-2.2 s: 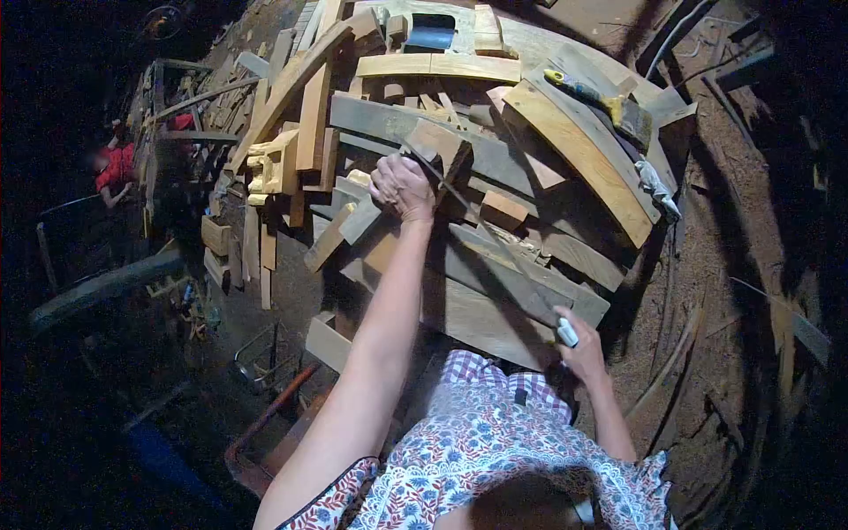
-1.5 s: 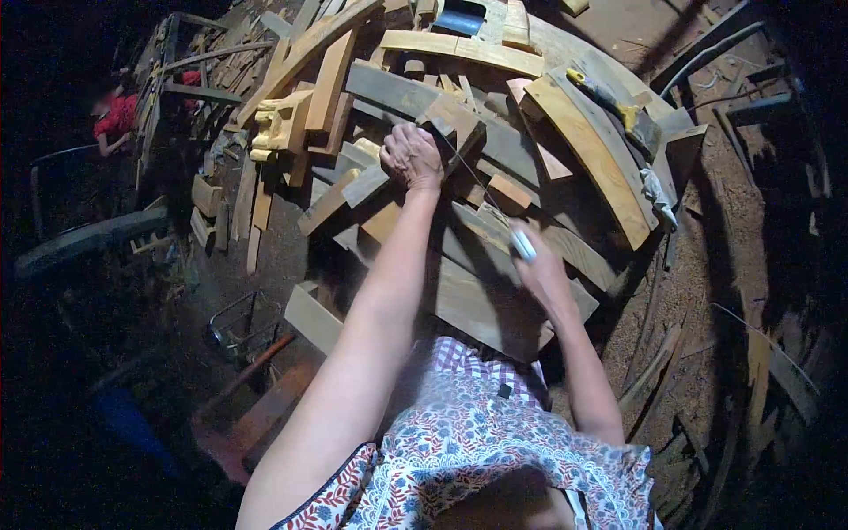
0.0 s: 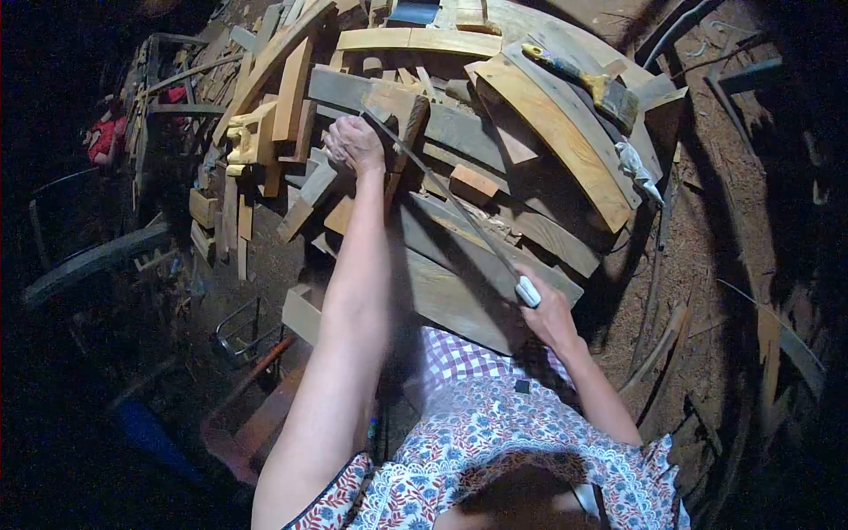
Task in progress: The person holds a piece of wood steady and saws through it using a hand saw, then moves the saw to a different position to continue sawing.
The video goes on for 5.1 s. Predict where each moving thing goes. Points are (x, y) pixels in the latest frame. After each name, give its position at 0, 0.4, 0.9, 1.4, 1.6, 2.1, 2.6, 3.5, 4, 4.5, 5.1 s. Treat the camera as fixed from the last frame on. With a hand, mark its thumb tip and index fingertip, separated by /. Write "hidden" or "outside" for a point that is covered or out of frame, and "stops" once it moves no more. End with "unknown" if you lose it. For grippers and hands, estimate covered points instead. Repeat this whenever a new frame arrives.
hand saw with white and dark handle: (460, 207) (434, 181) (456, 200) (431, 184) (402, 149) (449, 201) (448, 201) (448, 202) (456, 209) (457, 202) (456, 195)
right hand: (527, 303)/(518, 266) (502, 266)/(495, 232) (517, 283)/(510, 249) (489, 275)/(485, 238) (466, 233)/(457, 194) (510, 306)/(504, 264) (511, 301)/(504, 265) (509, 297)/(518, 256) (517, 306)/(518, 268) (518, 296)/(520, 258) (527, 292)/(523, 250)

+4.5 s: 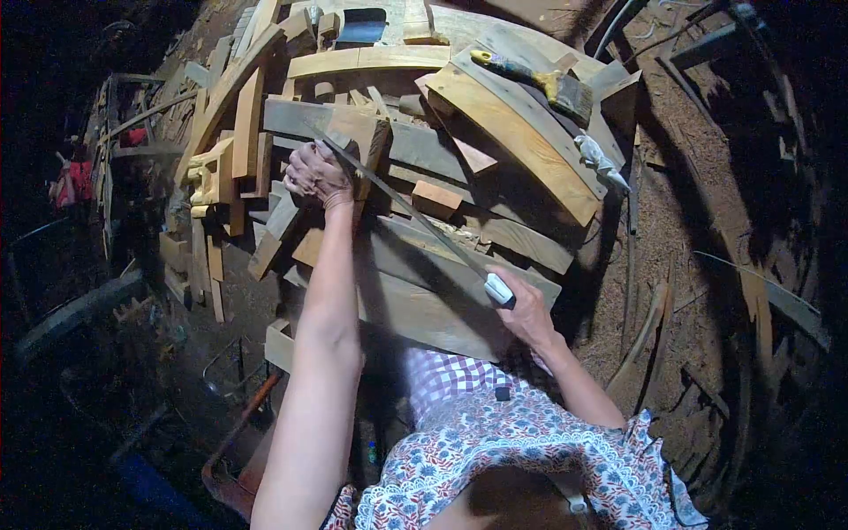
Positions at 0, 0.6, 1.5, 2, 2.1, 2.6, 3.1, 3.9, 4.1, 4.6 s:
hand saw with white and dark handle: (421, 219) (420, 213) (389, 184) (409, 197) (432, 216) (425, 215) (426, 211) (431, 221) (391, 185) (389, 179)
right hand: (496, 304)/(492, 267) (504, 299)/(494, 259) (467, 256)/(454, 218) (498, 271)/(484, 239) (517, 293)/(505, 260) (511, 293)/(497, 253) (505, 286)/(498, 245) (513, 300)/(503, 265) (473, 260)/(460, 225) (475, 255)/(457, 217)

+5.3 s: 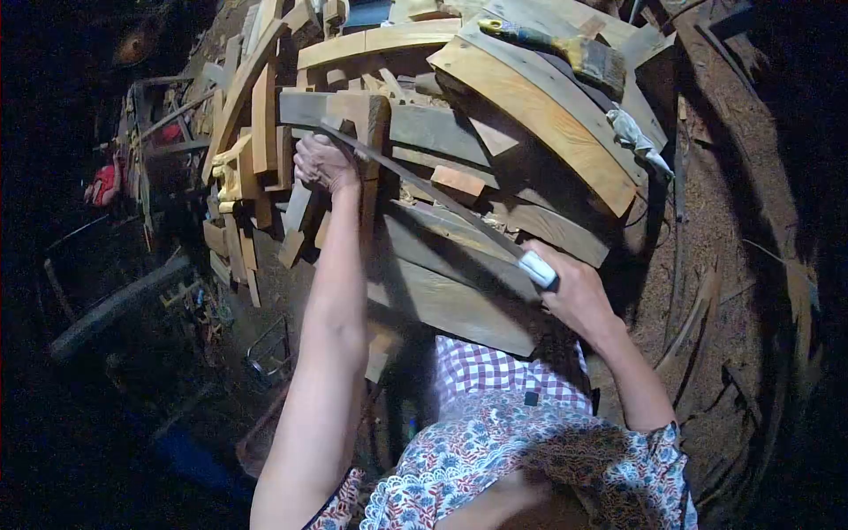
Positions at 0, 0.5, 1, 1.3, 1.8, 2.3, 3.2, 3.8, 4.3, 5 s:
hand saw with white and dark handle: (441, 200) (435, 195) (442, 201) (369, 152) (365, 149) (358, 149) (428, 165) (435, 184) (388, 164) (430, 199)
right hand: (547, 287)/(532, 244) (526, 273)/(512, 237) (528, 273)/(514, 238) (478, 227)/(459, 188) (469, 217)/(449, 183) (458, 213)/(437, 179) (532, 248)/(514, 209) (534, 265)/(515, 220) (479, 248)/(462, 203) (512, 286)/(498, 246)

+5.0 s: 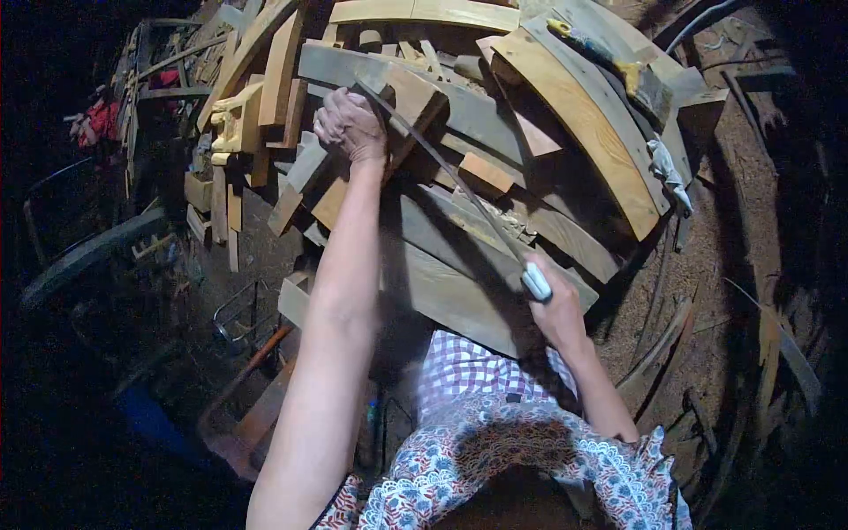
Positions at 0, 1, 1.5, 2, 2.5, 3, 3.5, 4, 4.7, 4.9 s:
hand saw with white and dark handle: (461, 187) (464, 199) (461, 201) (461, 206) (457, 210) (474, 196) (410, 130) (413, 133) (460, 193) (447, 172)
left hand: (353, 97)/(347, 93) (355, 99)/(347, 93) (356, 92)/(347, 88) (362, 99)/(351, 96) (371, 110)/(363, 103) (359, 107)/(352, 101) stops
right hand: (530, 290)/(526, 248) (528, 309)/(529, 268) (523, 312)/(526, 272) (526, 319)/(528, 282) (514, 327)/(518, 294) (552, 313)/(550, 269) (485, 236)/(479, 186) (496, 234)/(486, 194) (530, 304)/(528, 263) (519, 276)/(516, 233)

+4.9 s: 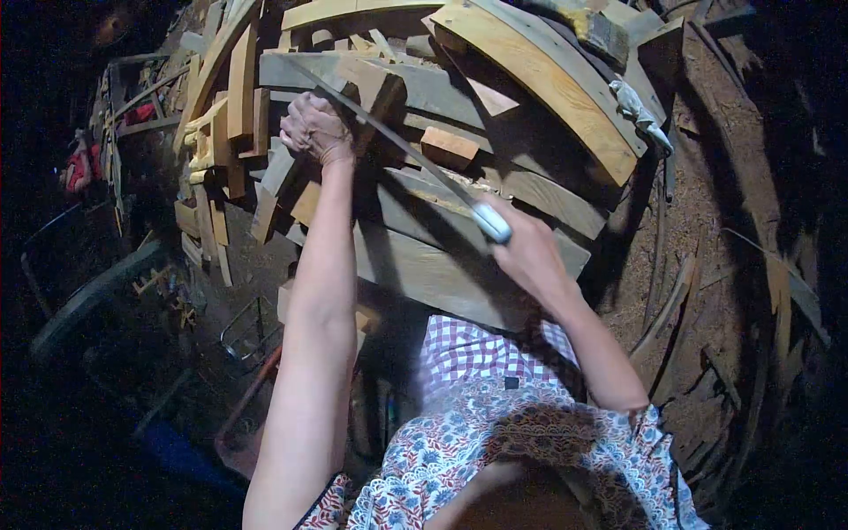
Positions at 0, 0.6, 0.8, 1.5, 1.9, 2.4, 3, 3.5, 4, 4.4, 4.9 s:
hand saw with white and dark handle: (403, 146) (390, 120) (383, 91) (379, 68) (385, 72) (361, 95) (377, 85) (345, 103) (333, 71) (362, 121) (372, 138)
angled gray and tan wood piece: (278, 170) (295, 145) (294, 145) (291, 145) (291, 145) (293, 142) (278, 152) (277, 156) (281, 163) (285, 159) (286, 166)
left hand: (315, 99)/(308, 95) (341, 86)/(332, 85) (337, 110)/(306, 108) (449, 309)/(454, 309) (372, 246)/(384, 245) (334, 118)/(311, 87) (317, 123)/(300, 105) (320, 125)/(301, 105) (334, 122)/(309, 100) (326, 107)/(328, 108) (330, 119)/(331, 121)
right hand: (496, 241)/(485, 196) (451, 214)/(445, 169) (462, 191)/(460, 155) (478, 158)/(472, 144) (469, 158)/(462, 136) (427, 181)/(446, 138) (449, 193)/(462, 164) (423, 209)/(425, 172) (440, 208)/(425, 160) (466, 229)/(446, 188) (472, 249)/(457, 208)

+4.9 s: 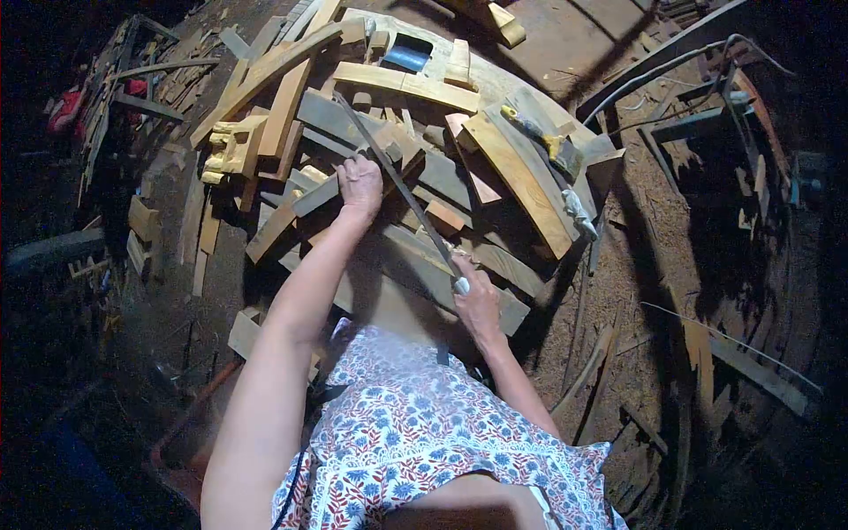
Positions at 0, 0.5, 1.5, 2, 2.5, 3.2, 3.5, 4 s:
hand saw with white and dark handle: (408, 199) (405, 196) (418, 194) (400, 161) (389, 146) (404, 154) (386, 138) (387, 150)
left hand: (366, 173)/(364, 174) (370, 169)/(362, 163) (368, 149)/(363, 151) (366, 148)/(361, 150) (365, 148)/(361, 150) (373, 147)/(362, 150) (369, 142)/(360, 145) (360, 154)/(354, 151)
right hand: (460, 288)/(459, 258) (454, 287)/(453, 258) (463, 268)/(465, 243) (445, 233)/(444, 213) (434, 216)/(432, 201) (452, 222)/(443, 203) (430, 200)/(424, 186) (438, 224)/(437, 194)

